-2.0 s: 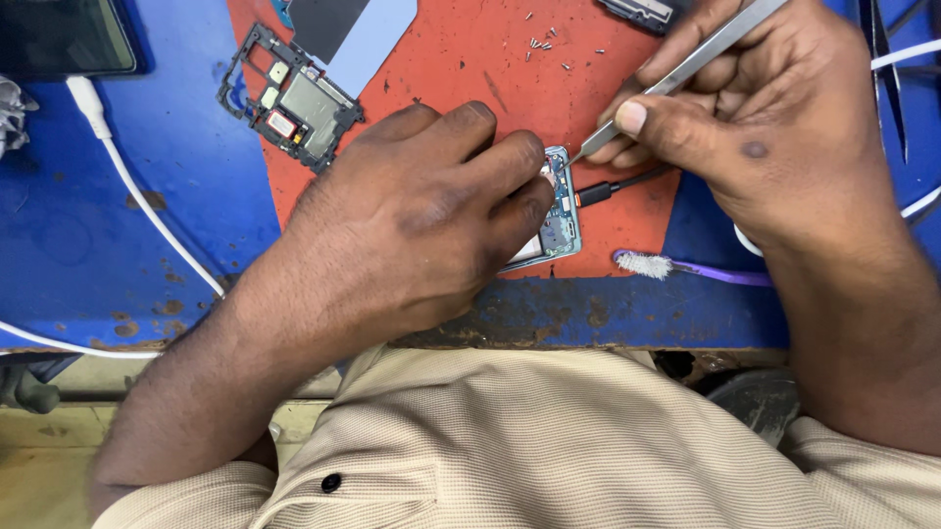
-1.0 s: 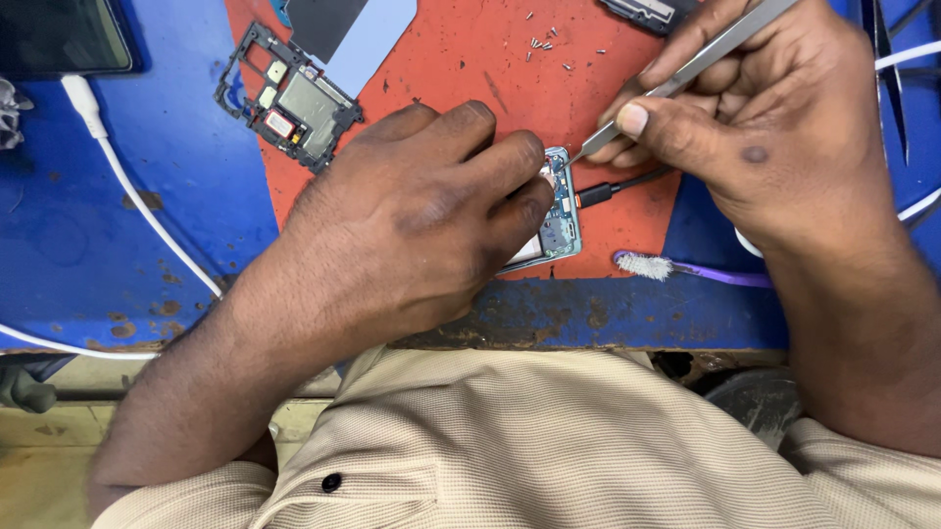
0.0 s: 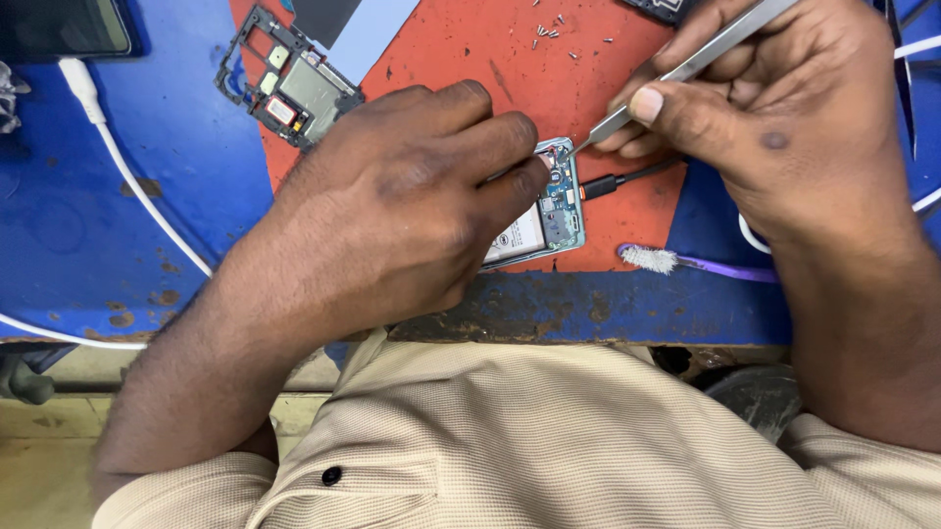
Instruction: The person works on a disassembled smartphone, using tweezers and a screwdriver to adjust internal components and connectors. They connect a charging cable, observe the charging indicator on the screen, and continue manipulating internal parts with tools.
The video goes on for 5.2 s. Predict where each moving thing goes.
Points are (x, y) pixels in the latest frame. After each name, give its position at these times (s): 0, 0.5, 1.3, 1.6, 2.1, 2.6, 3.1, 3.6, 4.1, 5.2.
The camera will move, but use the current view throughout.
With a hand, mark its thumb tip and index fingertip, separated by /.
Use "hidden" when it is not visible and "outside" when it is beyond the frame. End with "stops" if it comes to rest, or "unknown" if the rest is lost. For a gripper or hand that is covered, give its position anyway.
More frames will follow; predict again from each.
left hand: (489, 220)/(534, 169) (493, 217)/(531, 168) (490, 234)/(533, 172) (487, 234)/(531, 170) (489, 238)/(543, 180) (483, 240)/(538, 178) (490, 234)/(534, 177) (499, 229)/(539, 179) (484, 221)/(546, 163) (473, 205)/(524, 166)
right hand: (645, 85)/(664, 63) (639, 85)/(662, 59) (634, 80)/(657, 55) (635, 79)/(660, 54) (636, 78)/(659, 52) (633, 78)/(656, 52) (636, 81)/(661, 55) (632, 88)/(653, 76) (655, 68)/(674, 52) (645, 79)/(670, 67)

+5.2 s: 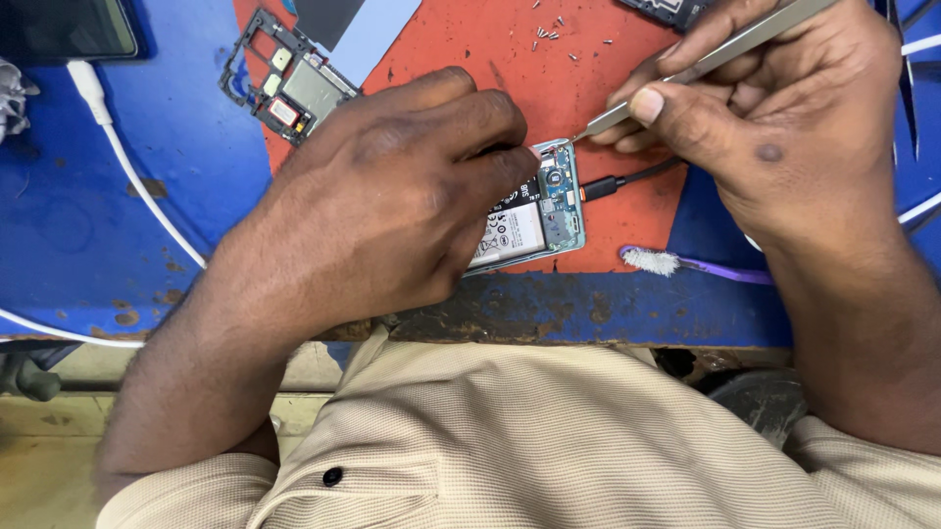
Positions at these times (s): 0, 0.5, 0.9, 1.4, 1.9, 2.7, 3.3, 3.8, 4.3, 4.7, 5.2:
opened teal smartphone: (522, 220) (522, 219) (521, 220) (524, 223) (528, 224) (544, 233) (539, 221) (545, 215) (544, 209) (546, 207) (549, 224)
silver tweezers: (715, 59) (731, 62) (836, 27) (615, 189) (606, 229) (659, 209) (784, 54) (718, 55) (714, 57) stops
left hand: (475, 204)/(526, 165) (479, 201)/(525, 164) (485, 205)/(538, 157) (485, 205)/(543, 148) (506, 189)/(543, 150) (561, 133)/(550, 112) (565, 183)/(544, 123) (545, 270)/(549, 148) (545, 253)/(554, 151) (545, 248)/(554, 152) (545, 164)/(545, 143)
right hand: (646, 79)/(671, 67) (656, 92)/(687, 77) (743, 38)/(713, 44) (572, 154)/(594, 138) (569, 182)/(578, 157) (616, 174)/(620, 135) (796, 70)/(750, 83) (651, 90)/(680, 53) (645, 91)/(674, 60) (648, 89)/(680, 57) (638, 98)/(663, 78)

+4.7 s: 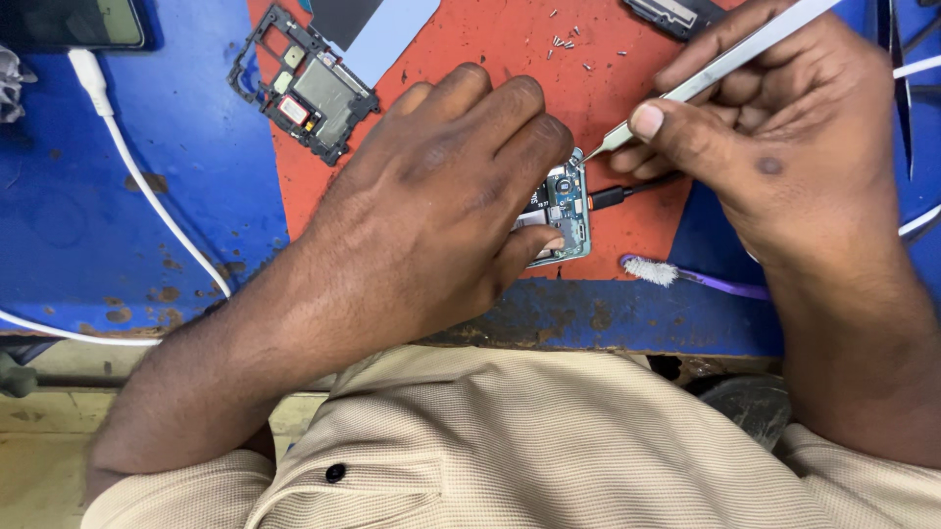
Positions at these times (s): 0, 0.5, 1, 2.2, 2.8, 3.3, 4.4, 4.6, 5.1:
opened teal smartphone: (550, 212) (551, 229) (548, 234) (538, 234) (530, 238) (533, 240) (550, 240) stops
silver tweezers: (718, 71) (715, 71) (712, 71) (714, 72) (723, 73) (745, 68) (785, 95) (801, 137) (702, 301)
left hand: (546, 252)/(561, 158) (550, 169)/(550, 148) (567, 151)/(549, 125) (551, 153)/(545, 132) (550, 127)/(544, 125) (556, 129)/(550, 120) (553, 159)/(558, 128) (551, 158)/(556, 130) (560, 161)/(564, 129)
right hand: (652, 98)/(685, 69) (642, 107)/(668, 88) (633, 110)/(660, 91) (635, 112)/(663, 90) (648, 108)/(680, 77) (664, 99)/(699, 68) (675, 119)/(721, 88) (696, 154)/(736, 126) (607, 224)/(648, 232)

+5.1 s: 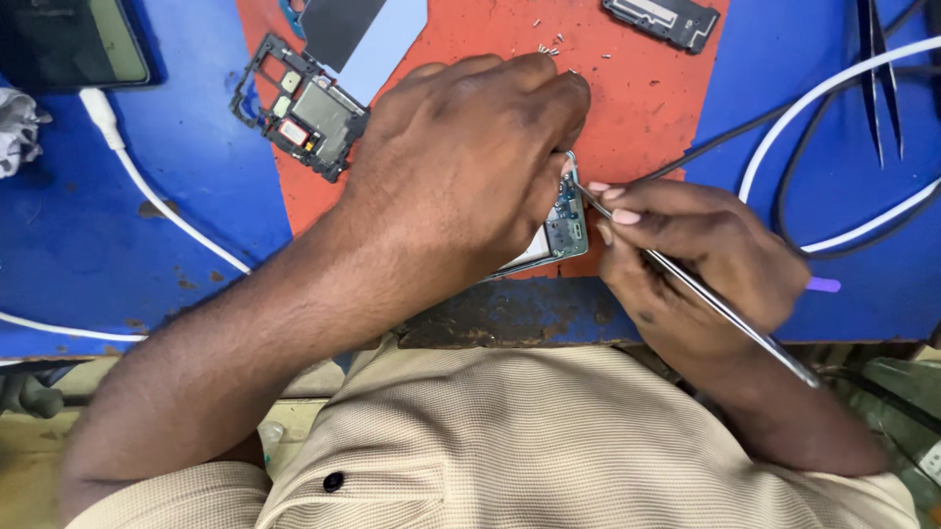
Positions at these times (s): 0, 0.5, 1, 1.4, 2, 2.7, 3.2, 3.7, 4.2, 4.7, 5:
silver tweezers: (698, 289) (670, 304) (637, 329) (636, 326) (637, 323) (685, 298) (691, 289) stops
left hand: (551, 160)/(552, 128) (550, 163)/(553, 129) (557, 166)/(554, 127) (553, 174)/(549, 129) (553, 174)/(549, 125) (542, 176)/(548, 128) stops
right hand: (602, 218)/(641, 224) (585, 236)/(617, 233) (567, 240)/(584, 240) (567, 242)/(586, 240) (565, 244)/(585, 240) (592, 235)/(622, 232) (595, 230)/(634, 227) (594, 225)/(626, 220) (590, 227)/(627, 222) stops

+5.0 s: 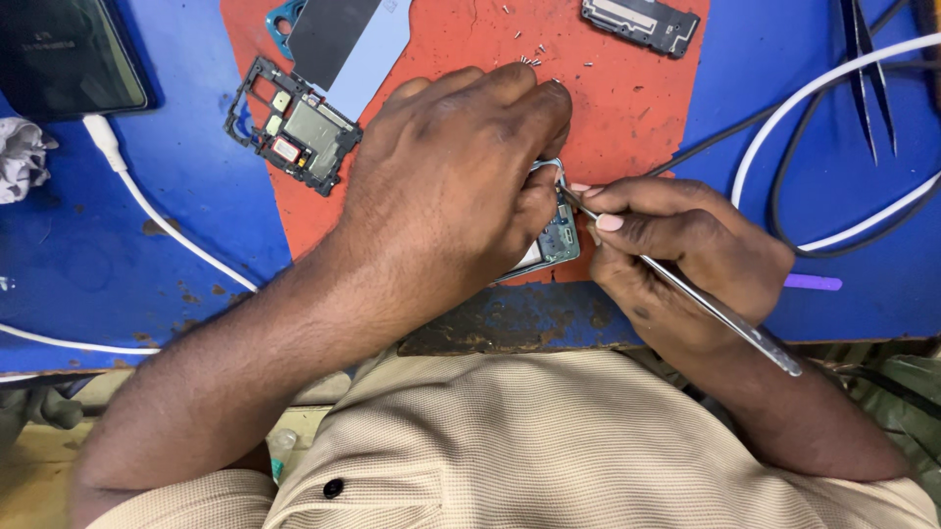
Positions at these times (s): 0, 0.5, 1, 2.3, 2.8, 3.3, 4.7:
opened teal smartphone: (541, 247) (539, 246) (538, 247) (537, 248) (536, 248) (536, 247) (520, 244)
silver tweezers: (687, 288) (695, 282) (693, 283) (688, 287) (688, 281) (680, 285) (683, 259)
left hand: (534, 183)/(537, 138) (541, 177)/(538, 139) (540, 178)/(537, 140) (539, 183)/(537, 139) (536, 182)/(534, 139) (537, 178)/(537, 138) (530, 153)/(530, 133)
right hand: (582, 231)/(619, 227) (591, 222)/(630, 222) (580, 228)/(622, 225) (582, 231)/(619, 229) (580, 231)/(618, 226) (581, 231)/(617, 226) (590, 208)/(619, 205)

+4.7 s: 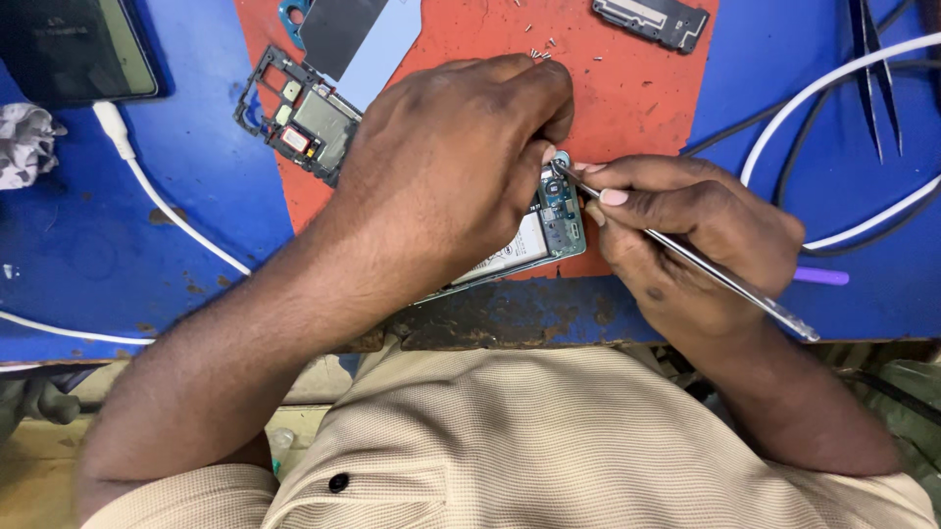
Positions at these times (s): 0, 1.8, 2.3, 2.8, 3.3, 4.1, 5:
opened teal smartphone: (526, 240) (500, 236) (500, 236) (453, 205) (462, 217) (520, 88) (529, 59)
silver tweezers: (691, 256) (790, 244) (803, 150) (816, 49) outside stops
left hand: (537, 149)/(538, 129) (521, 97)/(545, 77) (124, 210)/(96, 190) (426, 287)/(361, 204) (448, 275)/(386, 190) (474, 116)/(450, 74) (485, 80)/(464, 34)
right hand: (596, 204)/(626, 202) (696, 192)/(741, 174) (808, 33)/(820, 15) outside (556, 212)/(566, 142) (601, 115)/(601, 43) (610, 96)/outside

